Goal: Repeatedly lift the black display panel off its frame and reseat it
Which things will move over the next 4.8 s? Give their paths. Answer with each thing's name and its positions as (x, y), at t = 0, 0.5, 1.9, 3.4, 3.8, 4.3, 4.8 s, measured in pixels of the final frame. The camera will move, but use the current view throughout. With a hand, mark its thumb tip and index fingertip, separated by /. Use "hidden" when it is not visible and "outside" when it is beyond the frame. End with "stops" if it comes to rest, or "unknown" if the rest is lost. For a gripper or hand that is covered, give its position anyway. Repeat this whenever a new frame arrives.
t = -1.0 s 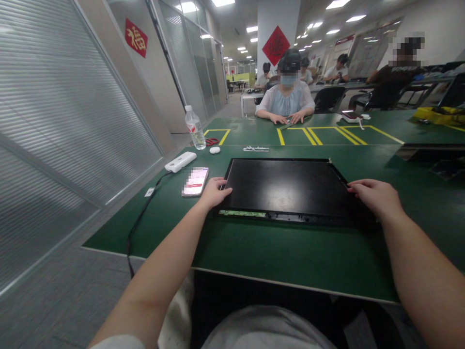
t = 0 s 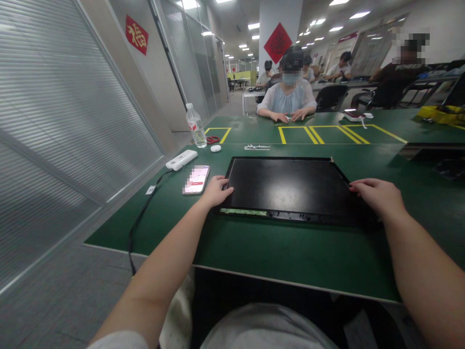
left hand: (232, 189)/(230, 183) (232, 189)/(230, 183) (231, 189)/(230, 179) (224, 185)/(228, 184) (227, 180)/(228, 174) (226, 179)/(224, 173) (229, 177)/(227, 172)

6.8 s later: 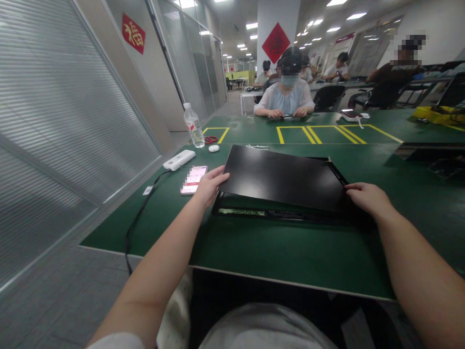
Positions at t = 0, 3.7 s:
black display panel: (282, 177) (396, 169)
left hand: (231, 176)/(228, 166) (231, 190)/(232, 184)
right hand: (347, 192)/(343, 190) (405, 185)/(426, 184)

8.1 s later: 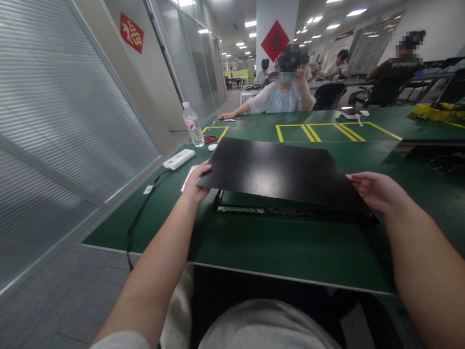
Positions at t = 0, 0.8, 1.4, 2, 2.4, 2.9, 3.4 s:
left hand: (213, 166)/(217, 158) (219, 169)/(215, 162) (223, 171)/(214, 160) (227, 173)/(219, 164) (226, 175)/(224, 168) stops

